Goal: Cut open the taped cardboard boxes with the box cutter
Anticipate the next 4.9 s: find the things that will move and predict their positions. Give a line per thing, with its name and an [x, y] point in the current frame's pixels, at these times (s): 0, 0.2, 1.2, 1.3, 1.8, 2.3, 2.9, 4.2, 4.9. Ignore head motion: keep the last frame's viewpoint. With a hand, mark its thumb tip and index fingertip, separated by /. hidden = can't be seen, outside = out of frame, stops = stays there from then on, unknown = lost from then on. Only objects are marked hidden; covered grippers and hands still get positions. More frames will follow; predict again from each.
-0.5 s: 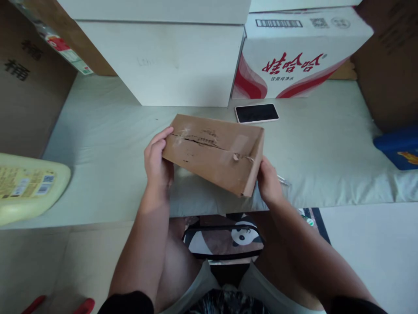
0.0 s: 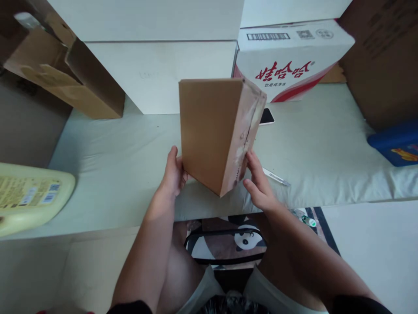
small brown cardboard box: [219, 133] [226, 138] [205, 170] [206, 170] [207, 171] [214, 175] [231, 187] [226, 189] [225, 189]
white box cutter: [275, 177] [275, 177] [275, 177] [275, 177] [258, 167] [296, 156] [271, 167] [233, 175] [231, 175]
left hand: [175, 143]/[199, 160] [200, 153]/[203, 175] [176, 150]/[166, 137] [177, 150]/[167, 137] [177, 152]/[168, 138] [185, 155]/[177, 141] [202, 164]/[196, 147] [199, 165]/[201, 148] [199, 165]/[207, 150]
right hand: [243, 182]/[243, 156] [260, 177]/[253, 155] [241, 191]/[229, 176] [240, 192]/[228, 176] [254, 168]/[255, 159] [288, 156]/[293, 145] [263, 168]/[272, 176] [229, 177]/[220, 164] [227, 176]/[217, 165]

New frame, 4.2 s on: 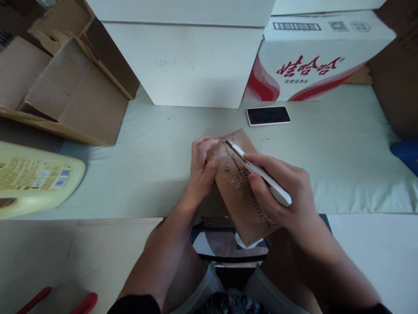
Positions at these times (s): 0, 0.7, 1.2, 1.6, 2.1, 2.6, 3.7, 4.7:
white box cutter: [260, 174] [257, 173] [255, 173] [258, 175] [259, 174] [267, 179] [255, 188] [260, 184]
right hand: [250, 175]/[240, 161] [247, 174]/[236, 161] [247, 175]/[236, 162] [248, 175]/[239, 161] [250, 175]/[239, 163] [257, 178]/[245, 168] [251, 188]/[237, 175] [254, 185]/[243, 171]

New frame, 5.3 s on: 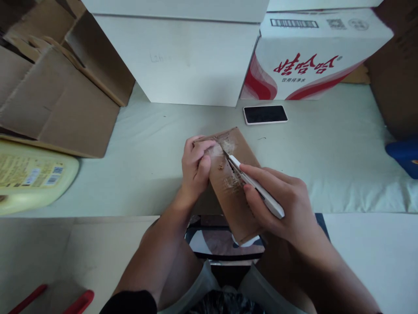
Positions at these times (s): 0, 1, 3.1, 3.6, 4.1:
small brown cardboard box: [235, 186] [234, 185] [227, 158] [232, 141] [228, 136]
white box cutter: [255, 184] [273, 197] hidden hidden hidden
left hand: [208, 155]/[217, 145] [204, 158]/[202, 137] unknown
right hand: [247, 185]/[236, 170] [260, 192]/[249, 182] [286, 157]/[249, 152] [271, 152]/[263, 150] [269, 149]/[259, 144]

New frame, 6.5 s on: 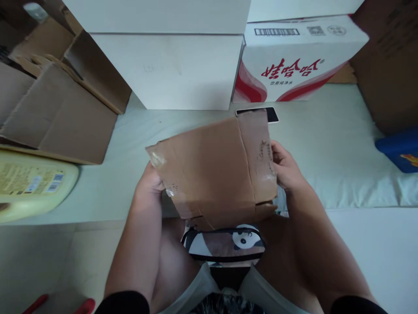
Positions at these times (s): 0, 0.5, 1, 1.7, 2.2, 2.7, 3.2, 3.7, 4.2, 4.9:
small brown cardboard box: [216, 170] [228, 190] [222, 186] [196, 118] [241, 138] outside hidden hidden hidden hidden
small brown cardboard box: [56, 113] [56, 113] [56, 113] [56, 113] [56, 113] [56, 113] [56, 113] [56, 113] [53, 122] [200, 162]
right hand: [258, 162]/[257, 148] [261, 155]/[254, 160] [258, 151]/[254, 150] [263, 149]/[256, 151] [285, 172]/[286, 178] outside [332, 117]/[339, 120] [173, 131]/[169, 122] [32, 156]/[20, 142] [220, 173]/[232, 163]

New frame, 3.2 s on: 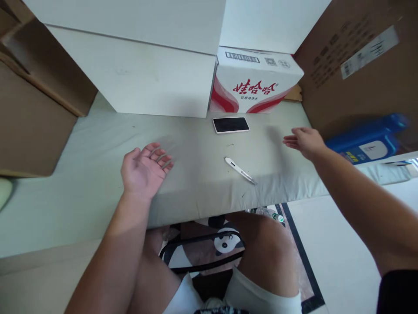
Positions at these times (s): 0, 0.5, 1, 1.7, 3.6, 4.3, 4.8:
small brown cardboard box: [31, 122] [31, 122] outside [187, 167] [199, 171] [211, 132] [208, 151]
left hand: [138, 144]/[154, 146] [33, 164]/[55, 174] outside [21, 160]/[77, 157] [167, 147]/[172, 141] [175, 150]/[185, 161] [192, 168]/[188, 182]
right hand: [287, 129]/[291, 131] [150, 138]/[146, 129] outside [200, 176]/[211, 167] [251, 168]/[238, 157] [240, 173]/[232, 152] [237, 174]/[227, 164]

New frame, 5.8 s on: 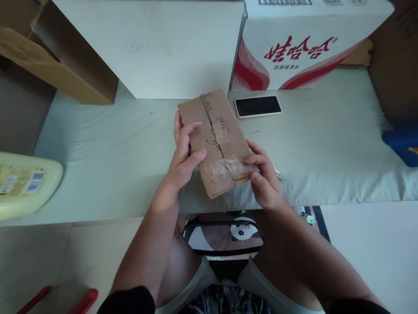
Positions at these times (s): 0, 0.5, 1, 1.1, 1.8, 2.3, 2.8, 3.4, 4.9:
white box cutter: [278, 174] [278, 174] [260, 158] [258, 157] [304, 189] [285, 193] [270, 203] [271, 208] hidden
left hand: [206, 157]/[199, 126] [205, 155]/[200, 129] [205, 154]/[200, 130] [205, 154]/[200, 131] [210, 158]/[211, 141] [216, 164]/[212, 142] stops
right hand: [250, 174]/[241, 165] [254, 173]/[244, 162] [258, 161]/[258, 154] [257, 161]/[255, 156] [287, 172]/[288, 175] [265, 177]/[265, 185] [246, 183]/[254, 199] [247, 188]/[253, 204] unknown

